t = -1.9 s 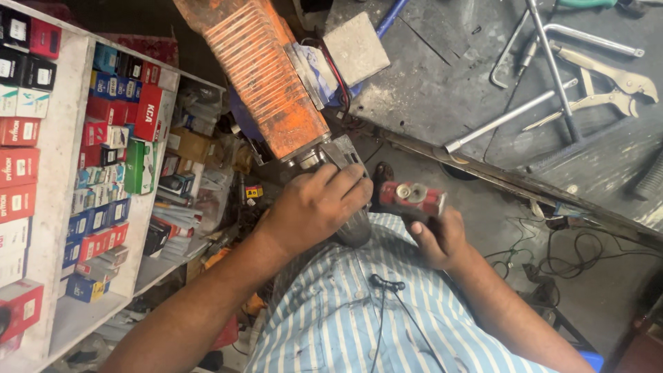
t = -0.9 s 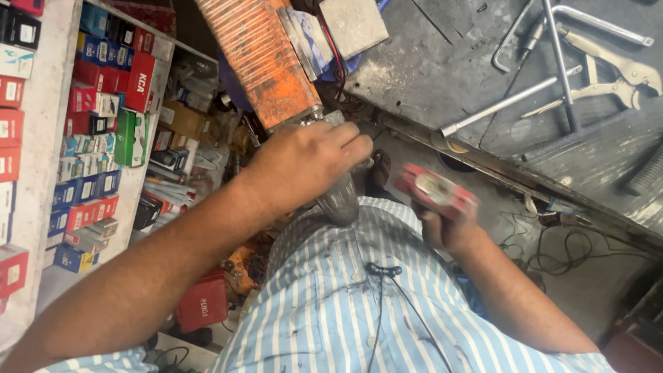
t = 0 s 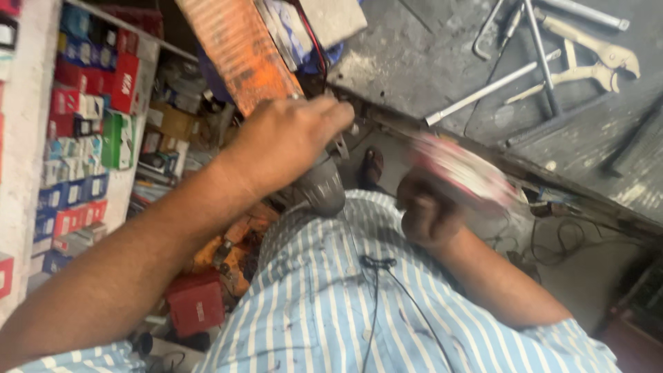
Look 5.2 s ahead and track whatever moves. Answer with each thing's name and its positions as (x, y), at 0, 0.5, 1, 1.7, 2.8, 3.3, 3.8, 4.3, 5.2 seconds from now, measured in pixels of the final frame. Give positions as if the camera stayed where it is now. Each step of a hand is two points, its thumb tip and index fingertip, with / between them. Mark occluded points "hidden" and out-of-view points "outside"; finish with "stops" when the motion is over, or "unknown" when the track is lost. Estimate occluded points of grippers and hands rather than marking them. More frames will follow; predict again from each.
red-headed hammer with dark handle: (456, 181) (438, 161) (406, 116) (535, 97) (502, 86) (459, 90) (461, 95) (425, 103) (455, 89)
flat metal wedge: hidden (344, 115) (343, 108) (343, 99) (345, 62) (339, 65) (303, 40) (331, 80) (335, 89)
left hand: (326, 130)/(338, 115) (314, 118)/(334, 103) (311, 109)/(338, 92) (313, 112)/(329, 93) (344, 85)/(329, 63) (339, 83)/(326, 64) (317, 69)/(304, 48) (330, 100)/(329, 73) (330, 107)/(322, 86)
right hand: (405, 185)/(414, 167) (407, 184)/(415, 144) (411, 154)/(419, 121) (464, 129)/(491, 71) (494, 104)/(488, 81) (455, 112)/(450, 78) (458, 117)/(452, 83) (422, 123)/(414, 90) (437, 109)/(441, 64)

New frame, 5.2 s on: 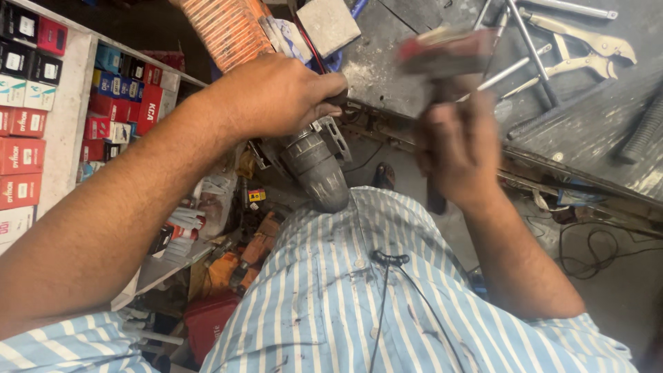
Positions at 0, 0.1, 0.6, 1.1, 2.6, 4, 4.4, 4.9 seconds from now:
red-headed hammer with dark handle: (445, 88) (539, 88) (366, 120) (544, 83) (463, 152) (463, 67) stops
flat metal wedge: (338, 97) (338, 97) (338, 87) (339, 76) (330, 110) (322, 143) (326, 157) (323, 152)
left hand: (333, 114)/(326, 96) (334, 114)/(325, 96) (322, 112)/(323, 93) (337, 97)/(324, 71) (318, 124)/(334, 100) (313, 185)/(311, 151) (351, 190)/(316, 155) (347, 177)/(301, 149)
right hand: (430, 107)/(431, 68) (493, 110)/(501, 60) (371, 152)/(374, 119) (554, 100)/(580, 62) (434, 164)/(434, 123) (392, 118)/(385, 113) (322, 153)/(330, 155) (316, 145)/(328, 144)

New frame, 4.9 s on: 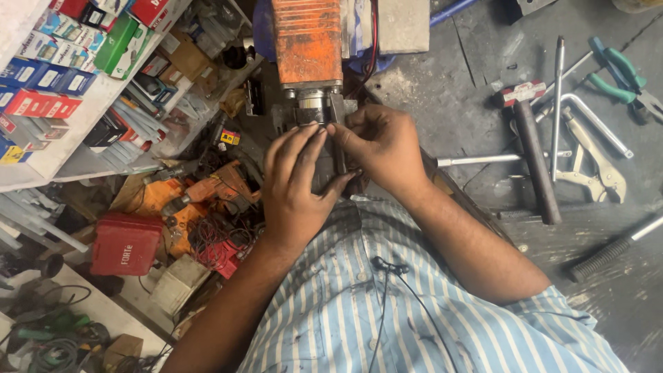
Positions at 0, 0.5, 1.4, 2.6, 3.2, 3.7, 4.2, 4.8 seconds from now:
red-headed hammer with dark handle: (531, 145) (531, 145) (531, 145) hidden (385, 238) (375, 191) (370, 194) (368, 236)
flat metal wedge: (338, 140) (334, 139) (350, 157) (342, 160) (335, 156) (326, 161) stops
left hand: (349, 175)/(322, 129) (339, 178)/(319, 134) (337, 136)/(360, 129) (332, 137)/(346, 133) (322, 136)/(340, 132) (313, 143)/(333, 137) (310, 143)/(331, 138) (315, 139)/(334, 136)
right hand: (335, 130)/(347, 134) (331, 128)/(341, 134) (355, 154)/(376, 157) unknown

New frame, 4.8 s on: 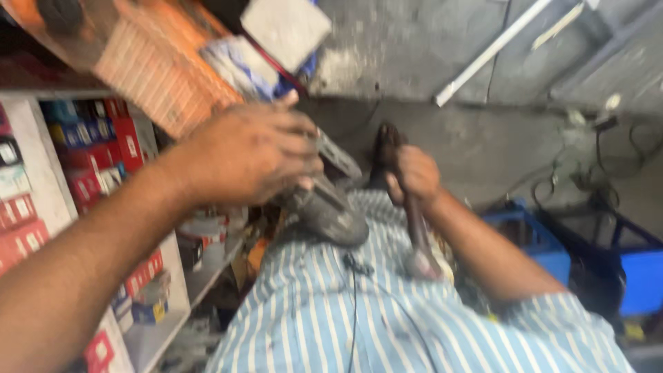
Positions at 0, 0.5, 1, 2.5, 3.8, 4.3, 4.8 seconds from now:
red-headed hammer with dark handle: (416, 228) (396, 224) (510, 90) outside stops
flat metal wedge: (325, 193) (330, 192) (323, 184) (331, 160) (336, 149) (382, 138) outside
left hand: (304, 183)/(318, 165) (302, 180)/(314, 161) (297, 169)/(309, 152) (314, 197)/(310, 191) (294, 215)/(283, 216) (278, 216)/(269, 218) (330, 216)/(339, 217)
right hand: (382, 166)/(397, 176) (371, 169)/(389, 180) (485, 127)/(508, 123) (354, 189)/(370, 170) (360, 176)/(372, 156) (413, 154)/(410, 160) (434, 65)/(448, 36)

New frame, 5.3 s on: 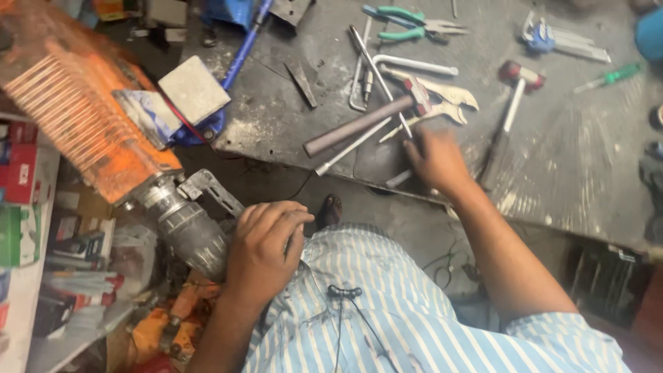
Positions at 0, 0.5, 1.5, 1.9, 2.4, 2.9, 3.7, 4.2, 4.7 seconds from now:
long T-handle wrench: (381, 85) (364, 114) (242, 239) (243, 237) (244, 238) (239, 240) (232, 247) (232, 241) (240, 239)
left hand: (299, 227)/(304, 217) (300, 218)/(299, 197) (260, 249)/(266, 260) (257, 244)/(263, 254) (255, 243)/(263, 251) (285, 296)/(258, 300) (284, 305)/(261, 274) (281, 307)/(257, 272) (285, 311)/(258, 275)
right hand: (407, 144)/(414, 130) (459, 171)/(389, 173) (312, 308)/(304, 277) (309, 307)/(299, 272) (309, 309)/(298, 271) (300, 310)/(289, 275) (319, 315)/(283, 289) (309, 311)/(277, 287) (322, 299)/(322, 285)

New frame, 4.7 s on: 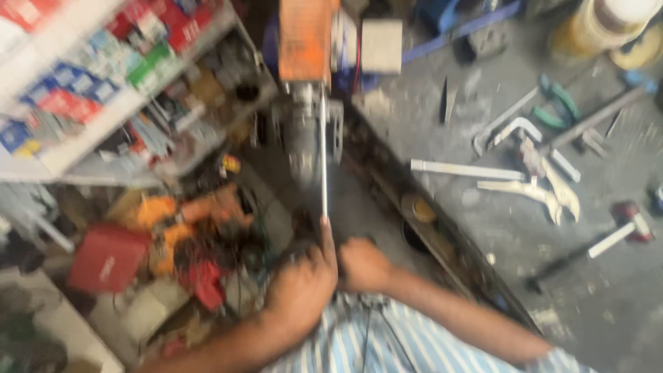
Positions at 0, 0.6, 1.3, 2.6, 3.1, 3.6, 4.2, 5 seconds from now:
long T-handle wrench: (324, 181) (328, 174) (330, 168) (332, 169) (330, 170) (327, 169) (327, 171) (325, 177)
right hand: (335, 279)/(341, 269) (328, 276)/(337, 264) (331, 270)/(331, 210) (338, 274)/(337, 258) (334, 281)/(333, 265) (332, 286)/(334, 275) (338, 296)/(336, 279) (342, 291)/(343, 283)

